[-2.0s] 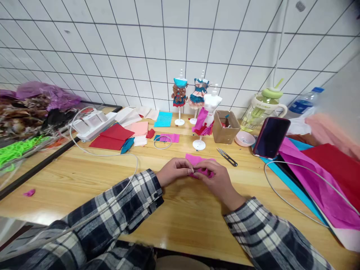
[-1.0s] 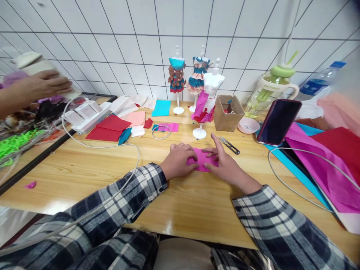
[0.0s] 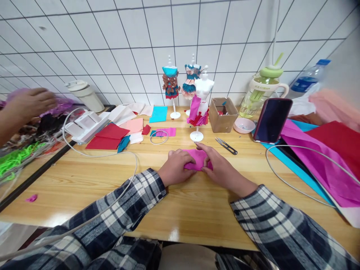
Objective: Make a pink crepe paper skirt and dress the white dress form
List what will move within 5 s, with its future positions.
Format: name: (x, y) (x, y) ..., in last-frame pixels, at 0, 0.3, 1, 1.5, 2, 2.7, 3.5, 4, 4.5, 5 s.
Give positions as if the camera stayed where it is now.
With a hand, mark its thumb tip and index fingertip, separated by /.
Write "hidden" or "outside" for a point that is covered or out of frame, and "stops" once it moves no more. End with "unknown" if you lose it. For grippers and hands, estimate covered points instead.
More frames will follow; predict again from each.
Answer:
pink crepe paper rectangle: (196, 160) (197, 158) (195, 150) (195, 153) (197, 158) stops
thin white tape roll: (159, 137) (159, 137) (159, 137) (159, 137) (159, 137) (159, 137) (159, 137) (159, 137) (159, 137) (175, 136)
left hand: (196, 171)/(194, 165) (194, 167)/(192, 167) (190, 163)/(191, 165) (194, 164)/(193, 166) (195, 168)/(193, 169) (193, 168)/(194, 159) (194, 168)/(198, 168) (191, 165)/(197, 166) (162, 142)/(161, 140) (176, 147)/(176, 149)
right hand: (204, 167)/(196, 144) (200, 170)/(194, 155) (201, 166)/(200, 163) (201, 166)/(199, 166) (198, 169)/(197, 168) (203, 164)/(203, 167) (205, 165)/(206, 163) (209, 167)/(207, 162) (210, 158)/(208, 156) (206, 159)/(203, 146)

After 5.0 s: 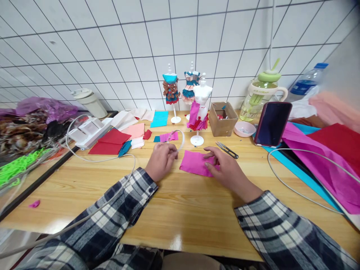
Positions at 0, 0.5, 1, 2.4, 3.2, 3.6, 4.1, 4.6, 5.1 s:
thin white tape roll: (175, 141) (191, 159) (191, 160) (185, 163) (193, 163) (192, 166) (165, 142) (164, 145) (164, 145)
short white tape strip: hidden hidden hidden hidden hidden hidden (210, 156) (195, 167) (195, 171)
left hand: (177, 152)/(177, 154) (193, 171)/(197, 173) (194, 173)/(197, 171) (195, 173)/(194, 173) (192, 168)/(195, 172) (193, 173)/(195, 176) (168, 146)/(170, 146) (195, 167)/(194, 168) (196, 171)/(194, 173)
right hand: (207, 164)/(204, 150) (200, 169)/(199, 151) (199, 171)/(199, 169) (200, 169)/(197, 163) (202, 170)/(201, 175) (200, 173)/(201, 177) (212, 156)/(213, 157) (198, 168)/(200, 170) (198, 169)/(199, 171)

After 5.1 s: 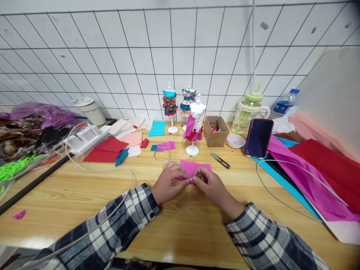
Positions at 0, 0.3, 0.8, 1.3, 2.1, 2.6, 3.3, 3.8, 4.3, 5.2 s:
pink crepe paper rectangle: (194, 171) (193, 173) (195, 171) (194, 172) (195, 173) (194, 173) (194, 173) (194, 173) (195, 174) (184, 173)
short white tape strip: (190, 180) (189, 174) (193, 174) (191, 178) (191, 180) (189, 180) (189, 178) (190, 180) (192, 179) (191, 172)
left hand: (191, 180)/(190, 182) (189, 175)/(190, 177) (192, 179)/(197, 176) (191, 179)/(192, 180) (189, 182)/(189, 184) (189, 181)/(188, 184) (188, 180)/(188, 182) (189, 182)/(189, 185) (189, 181)/(189, 183) (185, 178)/(191, 178)
right hand: (193, 178)/(195, 180) (200, 173)/(200, 165) (197, 177)/(194, 175) (194, 180)/(195, 182) (193, 180)/(192, 183) (192, 180)/(190, 180) (191, 179)/(191, 179) (191, 181)/(192, 182) (193, 177)/(196, 180) (191, 176)/(189, 171)

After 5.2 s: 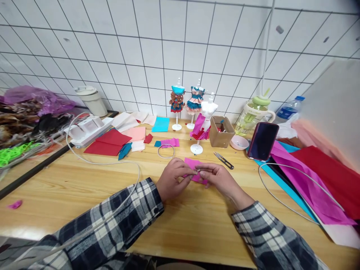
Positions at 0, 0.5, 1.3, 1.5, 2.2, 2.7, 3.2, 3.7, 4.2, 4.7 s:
short white tape strip: (198, 170) (218, 134) hidden hidden hidden hidden hidden hidden hidden hidden
left hand: (193, 175)/(198, 176) (190, 174)/(196, 175) (189, 174)/(196, 176) (189, 174)/(196, 176) (192, 174)/(198, 176) (198, 177)/(203, 174) (212, 184)/(208, 179) (211, 182)/(207, 179) (209, 180)/(206, 179) (212, 180)/(209, 180)
right hand: (198, 174)/(195, 169) (220, 140)/(218, 135) (222, 137)/(219, 133) (200, 172)/(196, 167) (200, 175)/(198, 174) (221, 170)/(214, 166) (216, 180)/(212, 172) (215, 183)/(213, 171) (215, 182)/(212, 178) (214, 181)/(212, 181)

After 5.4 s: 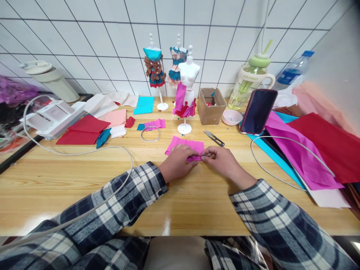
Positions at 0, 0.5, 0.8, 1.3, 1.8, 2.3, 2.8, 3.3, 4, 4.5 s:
pink crepe paper rectangle: (186, 149) (188, 148) (188, 149) (189, 149) (190, 149) (194, 154) (188, 162) stops
left hand: (198, 163)/(199, 157) (194, 158)/(198, 151) (194, 158)/(197, 152) (192, 158)/(195, 157) (193, 157)/(198, 158) (188, 158)/(194, 165) (181, 168)/(183, 154) (180, 181)/(185, 154) (154, 141)/(158, 139) (148, 142)/(147, 142)
right hand: (203, 158)/(201, 158) (205, 156)/(203, 149) (203, 159)/(203, 157) (205, 156)/(208, 161) (207, 158)/(212, 152) (204, 156)/(200, 155) (198, 153)/(194, 148) (198, 126)/(197, 127) (212, 113)/(209, 109) (186, 162)/(183, 156)

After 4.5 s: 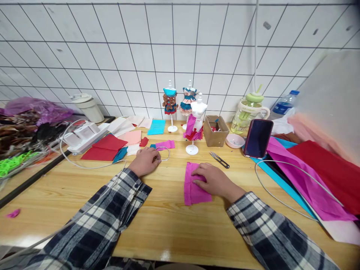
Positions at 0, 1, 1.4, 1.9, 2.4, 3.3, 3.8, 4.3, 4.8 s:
pink crepe paper rectangle: (196, 184) (194, 200) (189, 182) (186, 185) (187, 189) stops
thin white tape roll: (161, 154) (162, 147) (164, 150) (168, 152) (182, 161) (182, 169) stops
left hand: (161, 161)/(159, 160) (164, 148)/(164, 142) (165, 150)/(167, 147) (171, 152)/(171, 149) (186, 169)/(187, 161) (189, 180)/(191, 180) stops
right hand: (195, 181)/(192, 176) (194, 185)/(191, 183) (195, 181)/(190, 175) (197, 180)/(194, 175) (195, 173)/(193, 164) (194, 175)/(191, 167) (195, 174)/(191, 170) stops

